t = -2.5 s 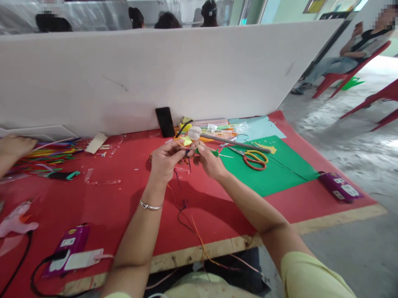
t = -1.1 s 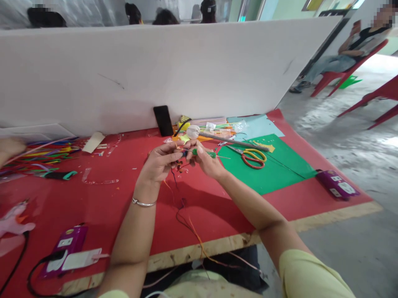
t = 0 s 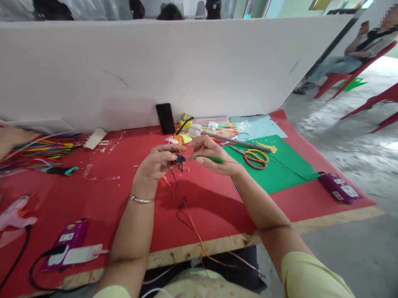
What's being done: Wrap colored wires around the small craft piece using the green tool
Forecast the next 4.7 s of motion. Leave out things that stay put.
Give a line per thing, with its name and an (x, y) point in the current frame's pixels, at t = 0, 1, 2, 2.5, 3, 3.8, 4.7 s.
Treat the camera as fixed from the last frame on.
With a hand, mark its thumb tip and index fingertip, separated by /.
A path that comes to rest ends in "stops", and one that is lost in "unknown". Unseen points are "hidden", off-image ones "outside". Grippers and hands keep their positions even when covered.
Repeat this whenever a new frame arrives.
green-handled crochet hook: (214, 160) (216, 161) (211, 153) (213, 151) (212, 154) (202, 151) (205, 153)
small dark craft piece with trailing colored cords: (180, 160) (178, 165) (189, 152) (191, 150) (192, 152) (190, 156) (193, 158)
left hand: (178, 158)/(183, 149) (182, 160)/(185, 150) (196, 150)/(190, 140) (188, 144)/(187, 139) (190, 146)/(187, 140) (189, 158)/(191, 149) (188, 162)/(191, 156)
right hand: (198, 161)/(190, 163) (198, 163)/(191, 165) (196, 146)/(189, 157) (199, 142)/(191, 150) (201, 143)/(191, 149) (199, 145)/(194, 150) (199, 150)/(196, 156)

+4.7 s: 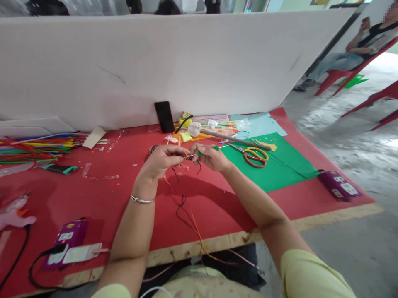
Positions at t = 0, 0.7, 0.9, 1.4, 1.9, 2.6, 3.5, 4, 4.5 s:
green-handled crochet hook: (204, 151) (213, 149) (213, 148) (213, 149) (214, 148) (207, 161) (208, 165) (201, 149) (201, 149)
small dark craft piece with trailing colored cords: (192, 156) (192, 148) (191, 147) (192, 148) (189, 149) (182, 149) (178, 158) (188, 153) (189, 152)
left hand: (187, 160)/(190, 154) (187, 148)/(186, 137) (187, 149)/(186, 137) (188, 146)/(186, 137) (183, 150)/(185, 136) (184, 150)/(184, 136) (182, 155)/(185, 146) (187, 152)/(187, 144) (189, 149)/(187, 141)
right hand: (198, 148)/(196, 155) (200, 139)/(194, 147) (200, 140)/(193, 146) (200, 140)/(194, 147) (199, 142)/(193, 149) (194, 153)/(189, 156) (193, 161)/(185, 160) (200, 142)/(194, 153) (200, 141)/(195, 149)

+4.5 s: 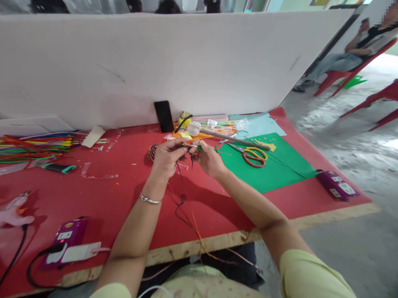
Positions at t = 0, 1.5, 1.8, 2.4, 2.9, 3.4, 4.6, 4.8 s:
green-handled crochet hook: (200, 148) (203, 150) (203, 150) (209, 155) (211, 156) (212, 160) (216, 157) (216, 158)
small dark craft piece with trailing colored cords: (189, 151) (188, 151) (187, 153) (187, 157) (184, 156) (183, 156) (184, 161) (183, 163)
left hand: (189, 149)/(187, 141) (189, 146)/(184, 141) (188, 149)/(186, 144) (186, 150)/(186, 147) (182, 152)/(182, 145) (180, 152)/(183, 146) (185, 156)/(185, 149) (185, 157)/(185, 151)
right hand: (200, 141)/(195, 148) (202, 139)/(192, 154) (202, 141)/(191, 154) (200, 153)/(190, 158) (198, 160)/(188, 155) (196, 160)/(189, 154) (199, 159)/(192, 161) (198, 161)/(192, 162)

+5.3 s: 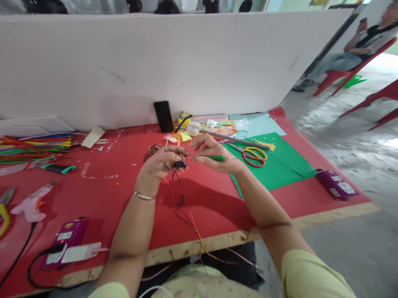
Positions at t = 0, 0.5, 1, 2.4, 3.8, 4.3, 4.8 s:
green-handled crochet hook: (215, 158) (216, 160) (210, 150) (216, 147) (205, 150) (204, 153) (215, 151)
small dark craft piece with trailing colored cords: (180, 165) (178, 166) (190, 151) (191, 154) (192, 156) stops
left hand: (182, 160)/(186, 155) (180, 160)/(188, 156) (189, 148)/(190, 143) (190, 148)/(190, 137) (192, 157)/(192, 139) (188, 162)/(192, 142) (187, 161)/(188, 140)
right hand: (198, 162)/(192, 164) (198, 162)/(193, 165) (194, 143)/(189, 147) (199, 144)/(195, 154) (198, 140)/(200, 154) (198, 147)/(199, 158) (198, 151)/(195, 159)

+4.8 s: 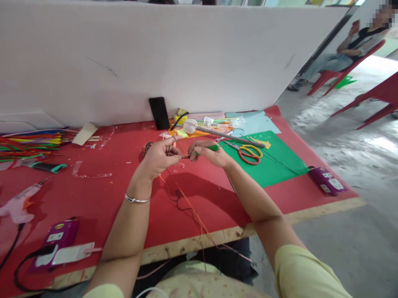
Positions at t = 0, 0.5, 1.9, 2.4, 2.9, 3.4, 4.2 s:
green-handled crochet hook: (211, 148) (208, 153) (208, 145) (200, 151) (200, 149) (208, 149) (210, 148)
small dark craft piece with trailing colored cords: (189, 156) (186, 154) (187, 153) (184, 153) (183, 151) (186, 152) (185, 147)
left hand: (183, 158)/(184, 138) (181, 154)/(179, 133) (183, 153)/(182, 134) (183, 148)/(181, 133) (181, 148)/(179, 133) (181, 144)/(179, 133) (181, 147)/(176, 128)
right hand: (194, 148)/(191, 157) (191, 149)/(190, 159) (191, 138)/(188, 153) (184, 156)/(185, 156) (187, 155)/(187, 144) (191, 144)/(189, 155) (195, 141)/(189, 151)

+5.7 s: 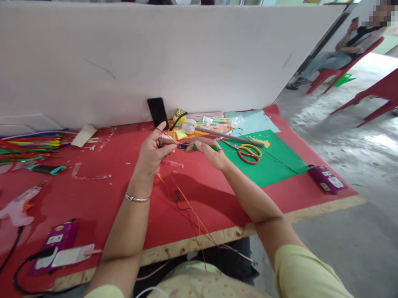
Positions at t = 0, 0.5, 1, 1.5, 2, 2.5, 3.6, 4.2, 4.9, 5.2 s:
green-handled crochet hook: (210, 147) (210, 147) (209, 149) (208, 150) (208, 150) (208, 149) (210, 147) (207, 151) (204, 156) (211, 148)
left hand: (179, 146)/(167, 121) (180, 146)/(162, 118) (180, 144)/(164, 119) (180, 147)/(160, 120) (181, 147)/(160, 122) (181, 149)/(161, 120) (181, 147)/(164, 121) (184, 144)/(159, 120) (185, 145)/(164, 123) (181, 153)/(181, 129)
right hand: (195, 141)/(188, 151) (195, 141)/(188, 152) (192, 143)/(187, 153) (193, 143)/(185, 152) (194, 143)/(185, 152) (194, 142)/(185, 149) (194, 141)/(186, 150) (193, 141)/(185, 147) (191, 148)/(186, 149) (197, 146)/(189, 155)

